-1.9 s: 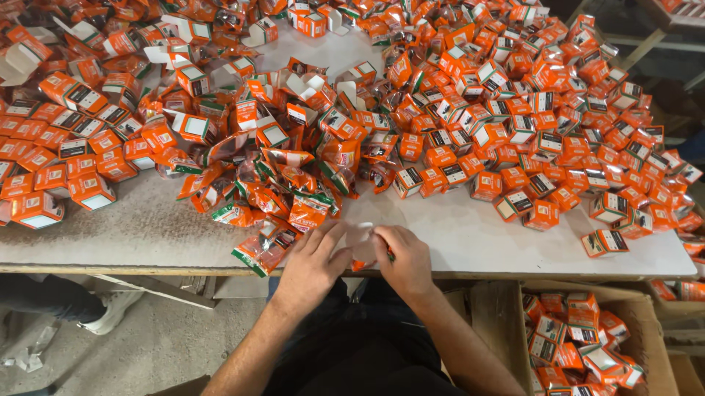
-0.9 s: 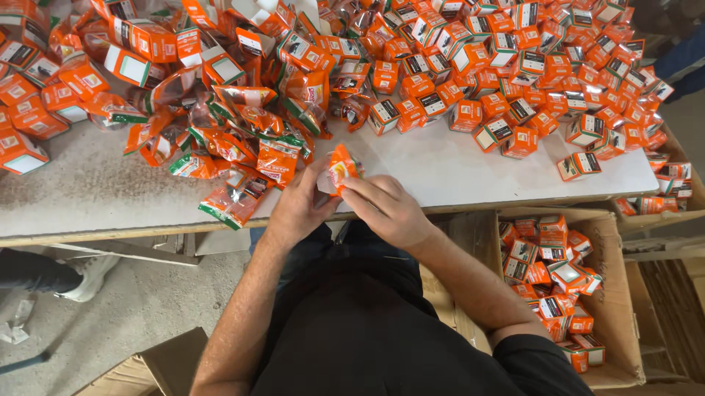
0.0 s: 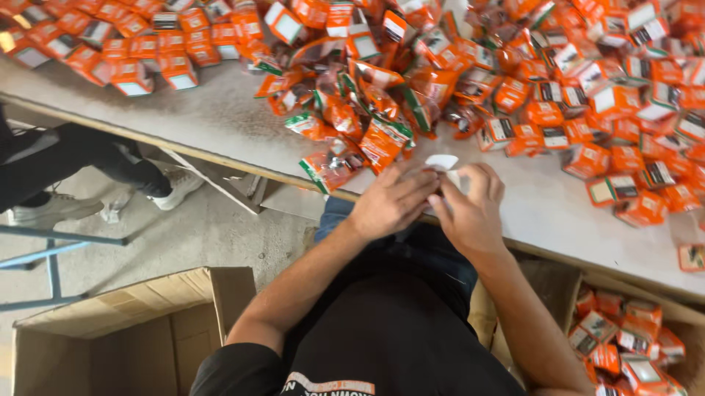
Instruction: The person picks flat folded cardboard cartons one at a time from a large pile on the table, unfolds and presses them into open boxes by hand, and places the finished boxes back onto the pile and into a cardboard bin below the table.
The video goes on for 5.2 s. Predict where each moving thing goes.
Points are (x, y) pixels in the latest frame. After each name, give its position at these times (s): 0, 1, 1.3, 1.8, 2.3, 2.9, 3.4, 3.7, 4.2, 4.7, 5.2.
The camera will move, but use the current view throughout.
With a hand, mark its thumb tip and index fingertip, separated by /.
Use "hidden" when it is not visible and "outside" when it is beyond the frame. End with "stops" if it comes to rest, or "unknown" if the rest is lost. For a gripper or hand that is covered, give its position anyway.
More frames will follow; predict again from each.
small orange carton: (439, 176) (425, 186) (427, 186) (452, 183) (561, 164) stops
orange and green plastic packet: (332, 166) (332, 166) (332, 166) (320, 162) (380, 191) (460, 188) (468, 191) (489, 198) (475, 200) (462, 202) (459, 190)
small orange carton: hidden hidden hidden hidden hidden hidden hidden outside (407, 146) (423, 193) (433, 178)
flat folded orange carton: (441, 52) (441, 52) (441, 52) (441, 52) (441, 52) (441, 52) (441, 52) (476, 13) (535, 73) (529, 177) (529, 177)
left hand: (424, 205)/(434, 181) (416, 201)/(411, 181) (420, 202)/(414, 176) (380, 195)/(380, 174) (371, 186)/(375, 173) (383, 94)/(386, 84) (459, 34)/(500, 23) (476, 35)/outside (398, 171)/(410, 120) (406, 206)/(421, 191) (412, 192)/(426, 179)
right hand: (430, 199)/(440, 176) (423, 211)/(428, 188) (428, 192)/(432, 179) (455, 202)/(454, 180) (373, 206)/(388, 176) (464, 197)/(463, 183) (463, 192)/(470, 187) (468, 183)/(484, 176) (514, 104)/(588, 54) (444, 198)/(445, 185) (455, 174)/(460, 156)

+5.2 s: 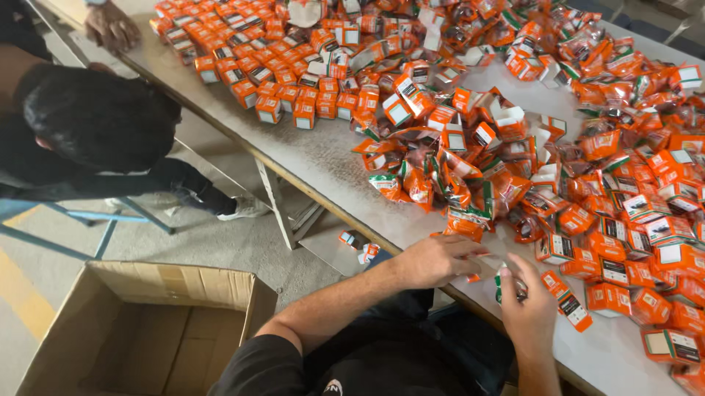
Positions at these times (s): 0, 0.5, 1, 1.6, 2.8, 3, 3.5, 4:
orange and green plastic packet: (506, 288) (495, 280) (523, 295) (484, 255) (485, 273) hidden hidden hidden
small orange carton: (483, 267) (485, 266) (485, 264) (490, 254) (496, 268) (489, 264) (485, 277) (487, 274)
left hand: (460, 274)/(476, 265) (479, 283)/(479, 261) (473, 285)/(485, 246) (472, 283)/(481, 251) (468, 283)/(482, 271) (468, 285)/(478, 272) (460, 285)/(462, 259) (466, 290)/(476, 273)
right hand: (505, 271)/(514, 257) (500, 270)/(500, 264) (516, 311)/(541, 284) (483, 285)/(487, 267) (480, 288)/(502, 268) (475, 286)/(488, 266) (476, 289)/(483, 271) (476, 285)/(482, 274)

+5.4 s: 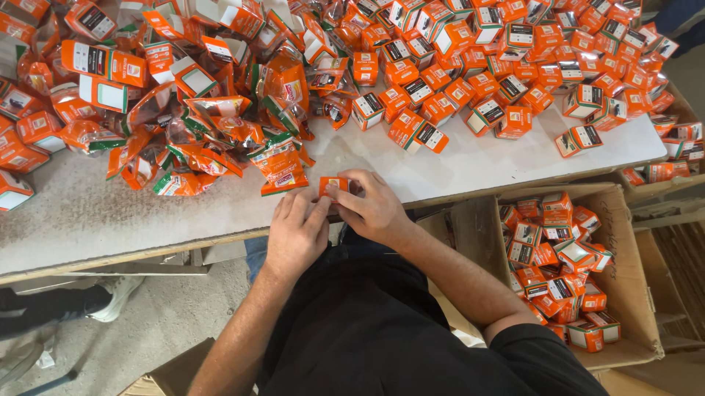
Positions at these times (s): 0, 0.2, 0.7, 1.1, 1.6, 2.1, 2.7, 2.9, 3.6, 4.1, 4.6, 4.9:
small orange carton: (334, 187) (363, 192) (493, 133) stops
flat folded orange carton: (418, 133) (418, 133) (440, 252) hidden hidden hidden hidden hidden hidden hidden hidden hidden
orange and green plastic packet: (283, 172) (283, 172) (283, 172) (283, 172) (309, 193) (367, 177) (362, 179) (367, 180) (360, 184) (368, 177) (339, 183) (336, 182)
small orange carton: (226, 51) (226, 51) (226, 51) (226, 51) (219, 50) (316, 146) (333, 175) (337, 175) (329, 179) (336, 175) stops
left hand: (321, 217)/(325, 197) (336, 222)/(342, 199) (405, 257)/(423, 226) (366, 212)/(364, 194) (208, 72)/(197, 37) (310, 173)/(296, 170) (317, 191)/(326, 171) (328, 203)/(331, 182) (335, 206)/(316, 192) (343, 200)/(328, 162) (343, 204)/(336, 172) (343, 202)/(329, 174)
right hand: (340, 207)/(327, 188) (366, 210)/(363, 194) (426, 146)/(412, 116) (414, 150)/(415, 137) (305, 203)/(302, 188) (369, 169)/(361, 165) (340, 184)/(347, 154) (348, 174)/(351, 161) (345, 175)/(344, 161) (372, 189)/(375, 163) (351, 184)/(343, 172) (345, 197)/(341, 174)

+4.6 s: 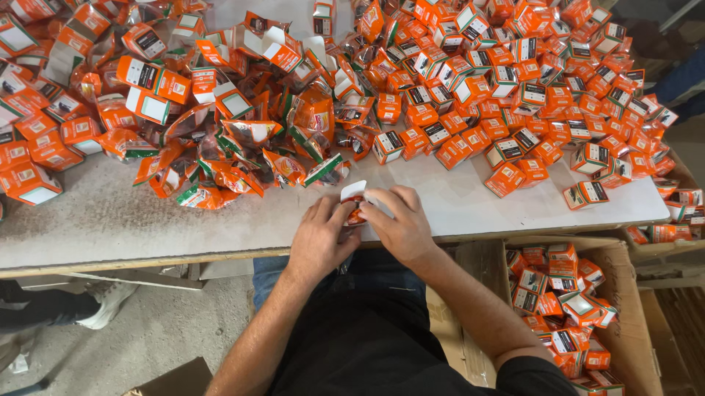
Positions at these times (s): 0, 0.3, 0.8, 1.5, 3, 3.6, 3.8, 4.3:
small orange carton: (354, 206) (354, 206) (352, 205) (356, 215) (438, 173) stops
small orange carton: (232, 102) (232, 102) (232, 102) (232, 102) (292, 103) (347, 229) (348, 229) (348, 212)
orange and green plastic packet: (326, 171) (326, 171) (326, 171) (326, 171) (359, 207) (367, 215) (366, 219) (379, 222)
left hand: (356, 233)/(353, 201) (356, 231)/(347, 203) (352, 229)/(347, 212) (354, 233)/(343, 215) (295, 138)/(290, 111) (347, 256)/(347, 209) (341, 256)/(343, 218) (327, 236)/(337, 216)

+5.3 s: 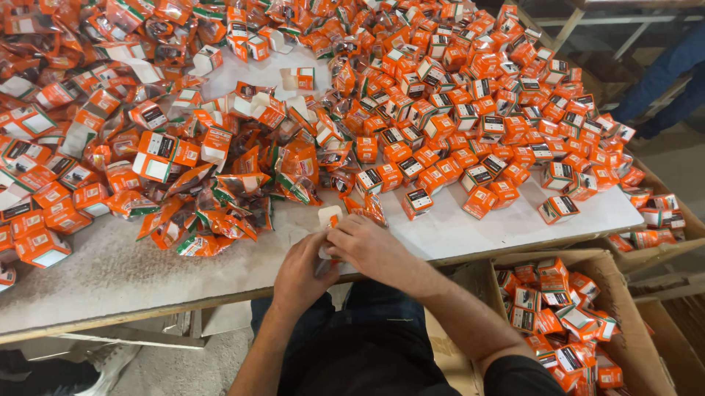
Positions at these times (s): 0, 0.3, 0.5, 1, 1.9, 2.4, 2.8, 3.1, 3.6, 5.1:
small orange carton: (329, 229) (332, 233) (335, 237) (336, 241) (340, 242) (336, 247) (340, 245) (326, 213) (325, 205) (455, 207)
left hand: (336, 268)/(329, 229) (339, 266)/(330, 237) (338, 269)/(330, 231) (338, 268)/(322, 237) (341, 264)/(330, 248) (341, 264)/(334, 245) (334, 266)/(323, 245) (307, 227)/(273, 175) (313, 210)/(287, 160) (360, 231)/(366, 213)
right hand: (329, 254)/(330, 239) (342, 250)/(341, 233) (345, 244)/(345, 235) (339, 267)/(344, 249) (342, 252)/(345, 231) (341, 255)/(337, 243) (341, 263)/(336, 245) (327, 228)/(326, 204) (323, 219)/(323, 191) (451, 196)/(450, 187)

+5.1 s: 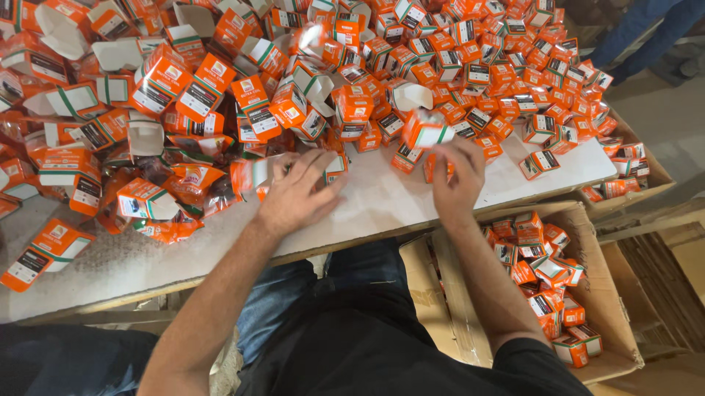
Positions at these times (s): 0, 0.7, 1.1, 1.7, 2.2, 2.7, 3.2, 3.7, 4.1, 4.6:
small orange carton: (328, 167) (310, 237) (306, 220) (301, 211) (314, 222) (309, 225) (325, 223) (323, 224) (322, 217) (320, 214)
orange plastic packet: hidden hidden (324, 147) (357, 207) (363, 202) (361, 205) (353, 232) (359, 220) (364, 222) (321, 222)
left hand: (338, 198)/(344, 179) (318, 247)/(303, 208) (311, 236)/(302, 199) (313, 227)/(289, 192) (321, 235)/(309, 203) (313, 242)/(312, 226) (324, 254)/(316, 219) (311, 250)/(306, 236) (325, 241)/(310, 209) (327, 244)/(313, 207)
right hand: (434, 157)/(434, 147) (361, 152)/(353, 132) (331, 155)/(324, 137) (345, 208)/(350, 193) (345, 200)/(346, 183) (341, 206)/(342, 191) (330, 229)/(333, 217) (341, 215)/(342, 209) (359, 233)/(363, 198) (325, 233)/(320, 211)

